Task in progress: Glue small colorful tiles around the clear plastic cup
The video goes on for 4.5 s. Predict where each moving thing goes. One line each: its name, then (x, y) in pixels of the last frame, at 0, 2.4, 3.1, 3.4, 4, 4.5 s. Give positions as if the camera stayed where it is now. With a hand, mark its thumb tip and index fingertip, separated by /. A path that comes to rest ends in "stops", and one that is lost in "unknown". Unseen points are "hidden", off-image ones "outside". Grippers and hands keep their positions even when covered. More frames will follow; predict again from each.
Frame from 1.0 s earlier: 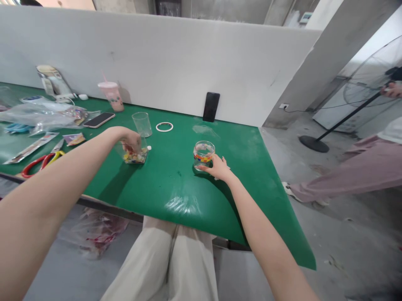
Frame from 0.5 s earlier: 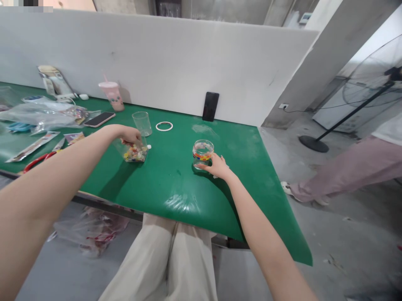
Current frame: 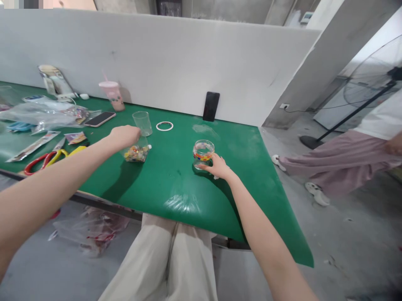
left hand: (137, 138)/(138, 140) (141, 156)/(139, 153) (144, 158)/(140, 159) (144, 159)/(139, 161) (138, 155)/(139, 159) (141, 156)/(143, 159)

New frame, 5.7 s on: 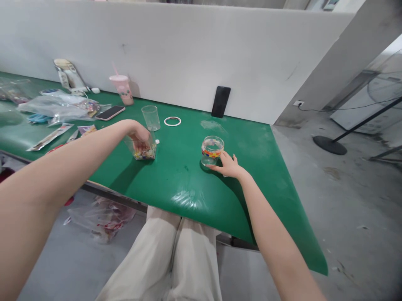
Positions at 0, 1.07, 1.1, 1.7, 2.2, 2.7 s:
clear bag of colorful tiles: (144, 151) (144, 151) (144, 151) (144, 152) (143, 152) (149, 145)
left hand: (153, 154)/(147, 155) (146, 155)/(143, 151) (145, 155)/(143, 151) (145, 155)/(145, 154) (146, 157)/(143, 153) (154, 142)/(153, 144)

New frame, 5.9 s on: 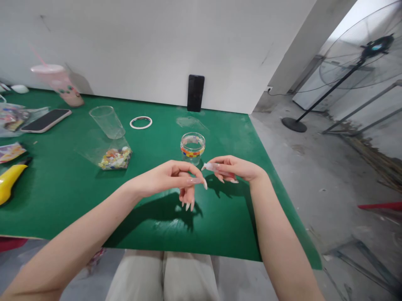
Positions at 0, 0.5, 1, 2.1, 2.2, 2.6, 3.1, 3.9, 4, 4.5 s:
pink glue tube: (216, 168) (208, 166) (210, 160) (207, 156) (209, 156) (211, 154) stops
left hand: (200, 190)/(204, 192) (190, 167)/(193, 178) (193, 170)/(192, 181) (183, 162)/(197, 164) (184, 163)/(198, 164) (180, 159)/(200, 158) stops
right hand: (212, 167)/(205, 170) (206, 171)/(197, 165) (206, 163)/(200, 162) (196, 156)/(198, 159) (196, 155)/(200, 160) (198, 153)/(204, 159) stops

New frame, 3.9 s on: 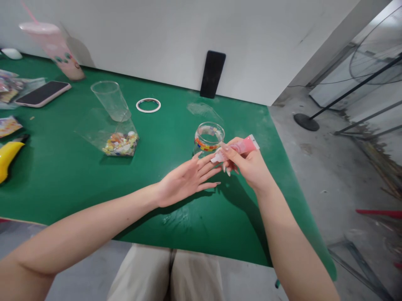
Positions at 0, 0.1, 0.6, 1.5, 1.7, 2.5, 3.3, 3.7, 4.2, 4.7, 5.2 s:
pink glue tube: (236, 150) (236, 149) (237, 150) (237, 151) (237, 151) (239, 150) (235, 153) (232, 154) (246, 147) (241, 149) (228, 160)
small white tile: hidden hidden hidden hidden hidden (211, 161) (211, 162) (209, 163) (209, 164) (209, 167) (220, 178)
right hand: (222, 146)/(225, 154) (222, 146)/(225, 153) (221, 148)/(225, 154) (220, 152)/(224, 157) (221, 151)/(224, 157) (221, 150)/(227, 155) (219, 153)/(222, 157) (217, 155)/(221, 159) (226, 148)/(232, 155) (226, 147)/(231, 154) (217, 161)/(228, 151)

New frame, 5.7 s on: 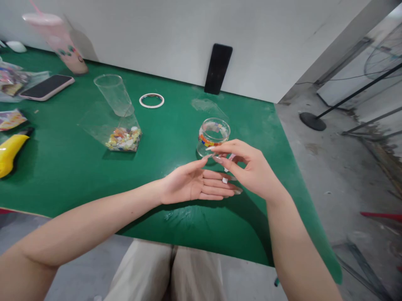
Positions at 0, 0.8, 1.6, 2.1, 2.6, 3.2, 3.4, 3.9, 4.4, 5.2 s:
clear cup decorated with tiles: (213, 138) (213, 138) (213, 138) (213, 139) (212, 138) (210, 145) (210, 144) (209, 146) (207, 147) (206, 148)
small white tile: (225, 180) (224, 179) (215, 169) (194, 156) (194, 155) hidden hidden hidden hidden hidden
left hand: (208, 156)/(232, 181) (208, 155)/(230, 179) (199, 147)/(219, 166) (179, 145)/(195, 152) (180, 147)/(198, 152) (182, 138)/(205, 146) (183, 137)/(204, 143) stops
right hand: (219, 157)/(210, 151) (222, 155)/(210, 153) (234, 141)/(233, 145) (207, 160)/(223, 130) (207, 153)/(220, 131) (216, 152)/(223, 129) (217, 152)/(222, 129) stops

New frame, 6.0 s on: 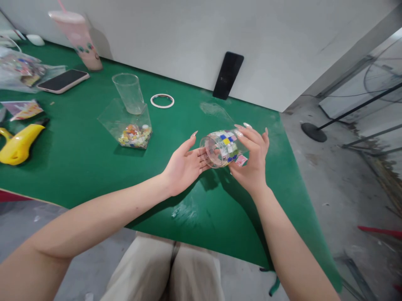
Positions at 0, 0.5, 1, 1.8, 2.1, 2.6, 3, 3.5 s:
clear cup decorated with tiles: (222, 149) (223, 149) (222, 149) (223, 149) (236, 139) (232, 143) stops
left hand: (195, 136)/(218, 145) (195, 135)/(218, 145) (194, 135)/(218, 145) (193, 131)/(216, 146) (191, 130)/(215, 144) (194, 134)/(209, 147) (133, 61)/(149, 88) (154, 122)/(152, 126)
right hand: (232, 154)/(237, 136) (231, 153)/(237, 137) (233, 153)/(236, 137) (234, 151)/(235, 137) (231, 149)/(249, 133) (220, 154)/(236, 143) unknown

